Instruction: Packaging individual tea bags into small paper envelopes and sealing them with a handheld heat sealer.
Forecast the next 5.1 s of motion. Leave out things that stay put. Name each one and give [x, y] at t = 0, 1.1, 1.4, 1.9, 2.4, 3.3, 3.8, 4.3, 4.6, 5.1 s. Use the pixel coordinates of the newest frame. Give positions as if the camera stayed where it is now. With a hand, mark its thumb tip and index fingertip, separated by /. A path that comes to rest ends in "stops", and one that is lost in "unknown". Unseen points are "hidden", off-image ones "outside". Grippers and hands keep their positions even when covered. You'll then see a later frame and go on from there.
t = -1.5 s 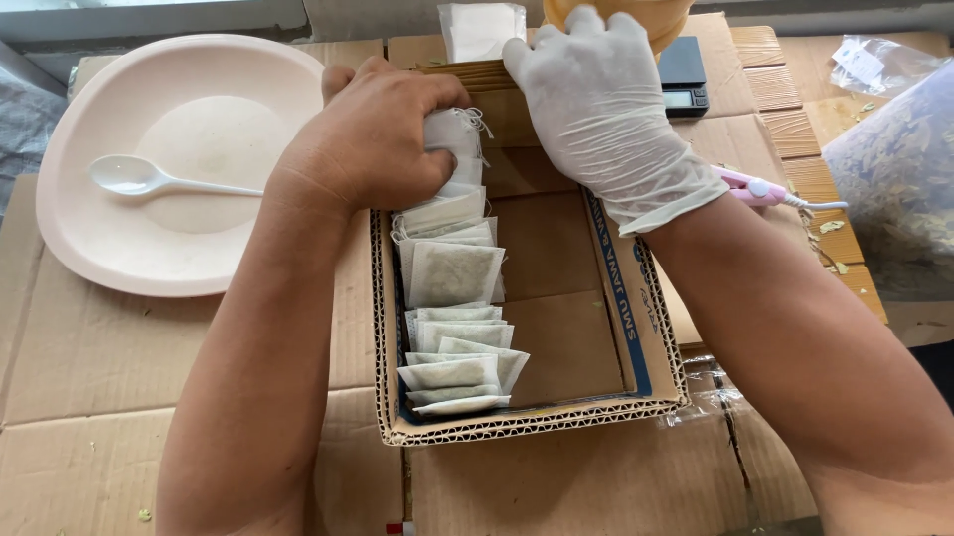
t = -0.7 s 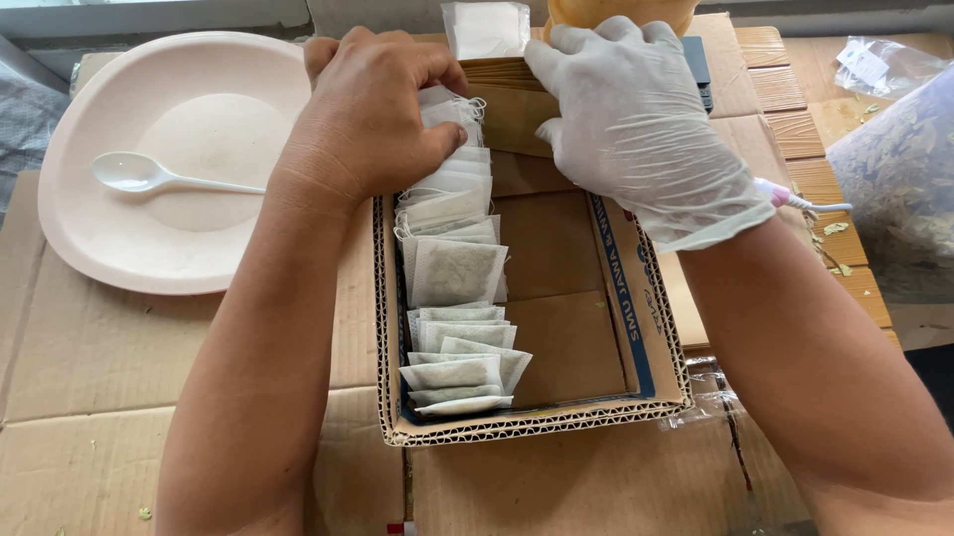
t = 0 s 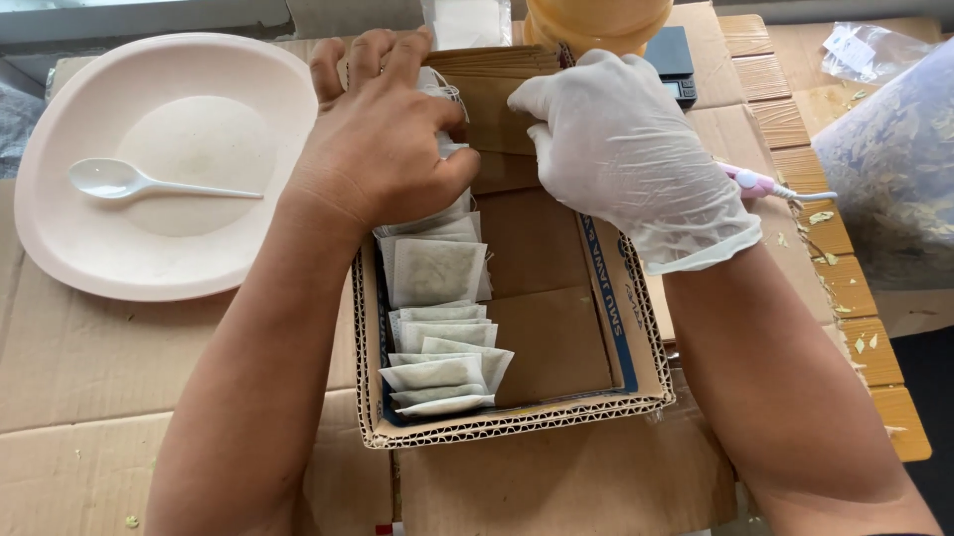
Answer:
white filled tea bag: hidden hidden hidden hidden hidden hidden hidden hidden [425, 212] [445, 225]
left hand: [459, 154]/[461, 149] [461, 155]/[463, 71] [462, 128]/[461, 43] [435, 120]/[445, 66] [440, 142]/[450, 104] [431, 152]/[448, 110] [420, 143]/[435, 110] [398, 123]/[426, 97] [379, 119]/[413, 90] [426, 242]/[434, 231]
right hand: [544, 133]/[529, 132] [531, 138]/[521, 69] [537, 121]/[542, 101] [537, 121]/[542, 109] [532, 127]/[505, 106] [551, 139]/[523, 153] [545, 137]/[530, 155] [489, 152]/[472, 143] [482, 154]/[465, 142] [485, 201]/[471, 204]

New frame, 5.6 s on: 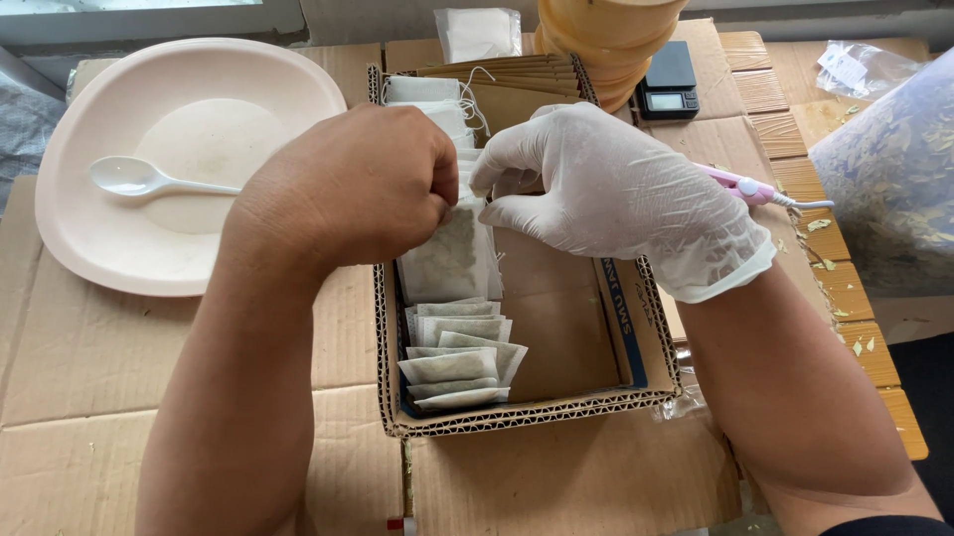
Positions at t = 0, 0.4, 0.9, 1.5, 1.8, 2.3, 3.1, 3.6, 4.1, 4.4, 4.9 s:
white filled tea bag: [455, 226] [460, 118] [450, 129] [507, 142] [556, 152] [577, 152] [579, 148] [533, 132] [521, 155] stops
pink handheld heat sealer: [735, 185] [735, 185] [735, 185] [735, 185] [735, 185] [650, 168] [712, 122] [720, 32] [625, 88] [608, 95] [582, 99]
left hand: [413, 199]/[445, 208] [405, 84]/[412, 108] [415, 141]/[410, 76] [489, 174]/[486, 155] [544, 173]/[500, 179] [552, 160]/[541, 176] [554, 149]/[552, 162] [510, 121]/[486, 146] [495, 148]/[477, 170] [496, 152]/[479, 165] [498, 144]/[476, 158]
right hand: [484, 214]/[475, 205] [466, 189]/[456, 133] [492, 145]/[451, 87] [541, 97]/[517, 23] [649, 88]/[637, 76] [657, 155]/[650, 167] [633, 114]/[698, 122] [572, 82]/outside [622, 118]/[570, 43] [620, 121]/[535, 41] [548, 154]/[529, 40]

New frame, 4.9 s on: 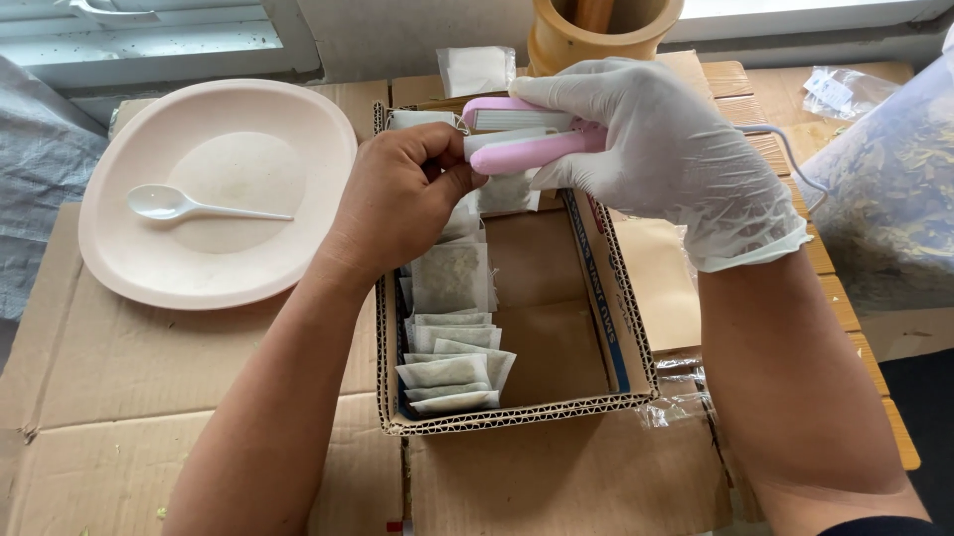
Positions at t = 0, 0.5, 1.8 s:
left hand: [487, 171]/[467, 183] [486, 174]/[469, 180] [490, 178]/[479, 166]
right hand: [528, 179]/[507, 83] [520, 177]/[494, 108] [530, 168]/[498, 117]

